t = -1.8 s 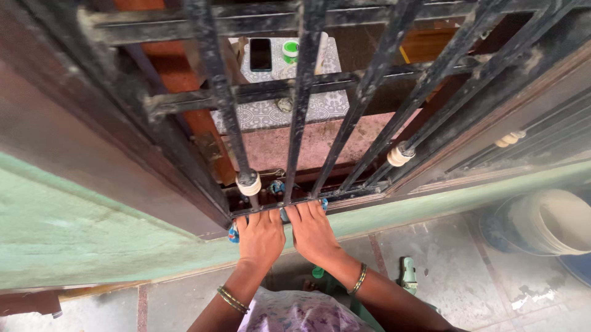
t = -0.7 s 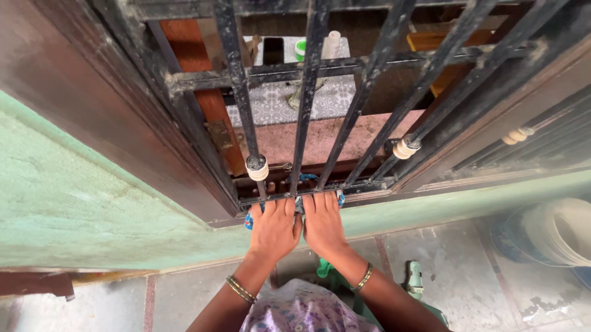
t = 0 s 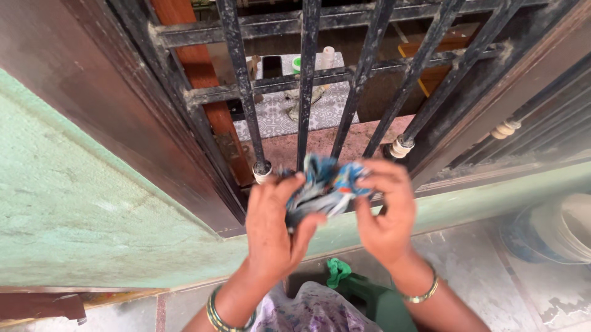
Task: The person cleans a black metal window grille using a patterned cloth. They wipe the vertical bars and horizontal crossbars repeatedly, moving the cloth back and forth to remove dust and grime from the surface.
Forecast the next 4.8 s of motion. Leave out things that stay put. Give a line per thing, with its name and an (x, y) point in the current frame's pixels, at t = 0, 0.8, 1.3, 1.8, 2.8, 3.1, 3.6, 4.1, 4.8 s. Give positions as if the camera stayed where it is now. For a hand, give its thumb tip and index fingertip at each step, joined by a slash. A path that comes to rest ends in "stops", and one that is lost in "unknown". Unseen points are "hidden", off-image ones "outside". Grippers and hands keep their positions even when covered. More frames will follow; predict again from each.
blue patterned cloth: (323, 187) (334, 142) (323, 184) (290, 147) (290, 206) (337, 178) (360, 169) (344, 200) (373, 202)
left hand: (326, 215)/(296, 178) (326, 159)/(326, 157) (317, 207)/(322, 199) (273, 162)/(276, 156) (281, 218)/(282, 210) (320, 208)/(327, 192) (344, 186)/(352, 177) (345, 216)/(334, 197) (284, 203)/(258, 187)
right hand: (360, 192)/(364, 181) (363, 148)/(357, 139) (354, 190)/(344, 175) (330, 152)/(311, 142) (316, 211)/(302, 204) (374, 191)/(361, 176) (389, 170)/(383, 162) (351, 233)/(358, 193) (371, 212)/(376, 192)

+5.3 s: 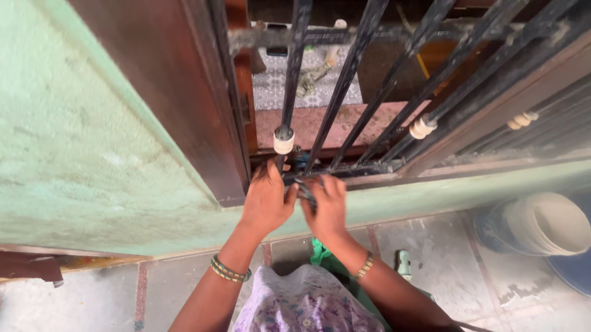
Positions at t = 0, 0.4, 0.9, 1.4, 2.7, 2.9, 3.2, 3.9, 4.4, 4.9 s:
blue patterned cloth: (305, 189) (371, 180) (297, 193) (357, 185) (380, 183) (350, 186) (304, 187) (318, 191) (316, 194) (354, 172)
left hand: (294, 187)/(280, 163) (279, 189)/(277, 163) (281, 192)/(284, 164) (278, 188)/(281, 161) (275, 188)/(276, 164) (276, 186)/(277, 165) (277, 186)/(276, 161) (307, 216)/(275, 166) (316, 217)/(281, 167) (300, 183)/(280, 161)
right hand: (307, 197)/(310, 180) (367, 185)/(373, 169) (296, 199)/(297, 178) (351, 187)/(361, 171) (373, 183)/(380, 171) (347, 188)/(352, 174) (309, 199)/(310, 183) (317, 202)/(319, 184) (315, 207)/(315, 186) (355, 183)/(369, 160)

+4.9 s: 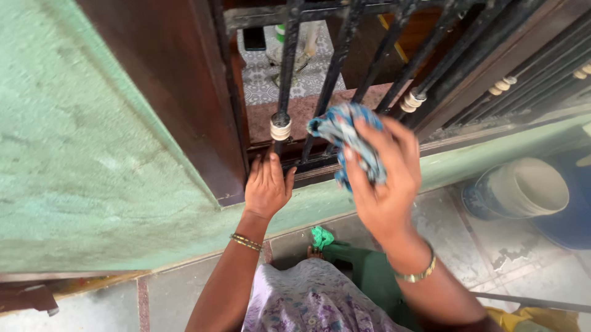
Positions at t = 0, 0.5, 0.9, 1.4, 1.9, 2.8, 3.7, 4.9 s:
blue patterned cloth: (349, 140) (318, 132) (337, 100) (306, 162) (361, 85) (336, 145) (345, 150) (476, 17)
left hand: (295, 169)/(272, 150) (290, 170)/(267, 154) (285, 172)/(265, 152) (301, 181)/(271, 154) (288, 82)/(289, 81) (301, 85)/(286, 75) (305, 87)/(288, 73) (291, 77)/(276, 78)
right hand: (351, 151)/(362, 126) (311, 148)/(315, 125) (333, 118)/(339, 89) (303, 176)/(299, 158) (351, 102)/(360, 75) (330, 156)/(337, 139) (343, 163)/(343, 143) (458, 28)/outside

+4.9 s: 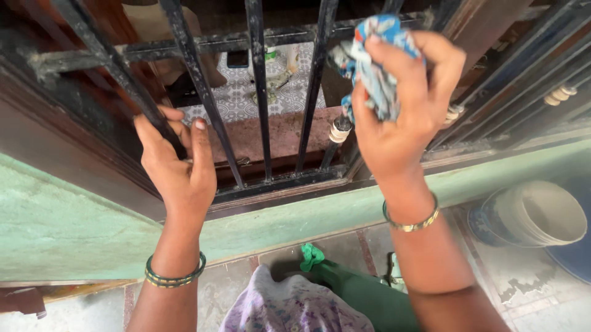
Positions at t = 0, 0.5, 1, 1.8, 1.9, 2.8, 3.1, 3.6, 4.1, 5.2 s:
blue patterned cloth: (377, 65) (336, 172) (331, 169) (310, 151) (302, 176) (274, 190) (246, 168) (240, 185) (151, 117) (208, 209)
left hand: (197, 118)/(178, 120) (200, 120)/(181, 121) (194, 120)/(180, 127) (193, 126)/(180, 129) (191, 127)/(178, 129) (204, 146)/(185, 125) (200, 158)/(189, 131) (185, 161)/(187, 133) (115, 172)/(178, 122) (116, 194)/(206, 155)
right hand: (364, 74)/(375, 44) (335, 179)/(334, 158) (328, 177)/(329, 161) (301, 161)/(303, 143) (296, 186)/(294, 170) (268, 199)/(262, 184) (243, 179)/(241, 160) (233, 193)/(229, 176) (158, 135)/(133, 110) (209, 219)/(198, 199)

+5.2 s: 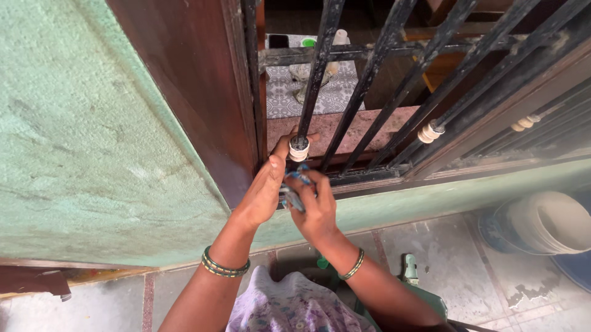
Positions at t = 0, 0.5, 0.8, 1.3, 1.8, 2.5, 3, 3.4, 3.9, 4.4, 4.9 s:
blue patterned cloth: (295, 187) (298, 185) (302, 200) (344, 150) (406, 138) (362, 179) (403, 150) (393, 172) (444, 128) (414, 161) (393, 170)
left hand: (269, 160)/(313, 136) (274, 161)/(312, 138) (276, 156)/(306, 148) (295, 147)/(306, 137) (294, 146)/(309, 154) (289, 149)/(304, 158) (289, 155)/(302, 156) (284, 142)/(295, 149) (279, 145)/(290, 148) stops
right hand: (291, 197)/(290, 177) (293, 191)/(294, 175) (301, 207)/(301, 187) (331, 154)/(341, 139) (388, 145)/(411, 129) (353, 187)/(360, 171) (388, 152)/(403, 139) (386, 178)/(393, 162) (429, 128)/(451, 113) (403, 161)/(420, 152) (383, 170)/(394, 163)

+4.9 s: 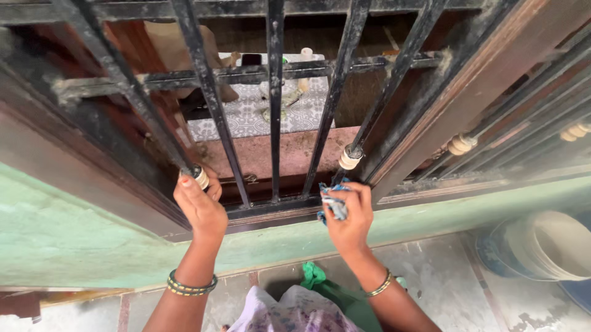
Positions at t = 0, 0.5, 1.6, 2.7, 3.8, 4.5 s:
blue patterned cloth: (334, 200) (335, 202) (308, 200) (238, 151) (149, 142) (210, 205)
left hand: (183, 179)/(211, 179) (184, 181)/(214, 183) (186, 179)/(212, 173) (187, 178)/(213, 176) (209, 209)/(227, 182) (161, 205)/(217, 173)
right hand: (325, 199)/(333, 192) (328, 204)/(333, 196) (299, 208)/(301, 194) (219, 161)/(220, 136) (142, 137)/(133, 120) (204, 213)/(201, 202)

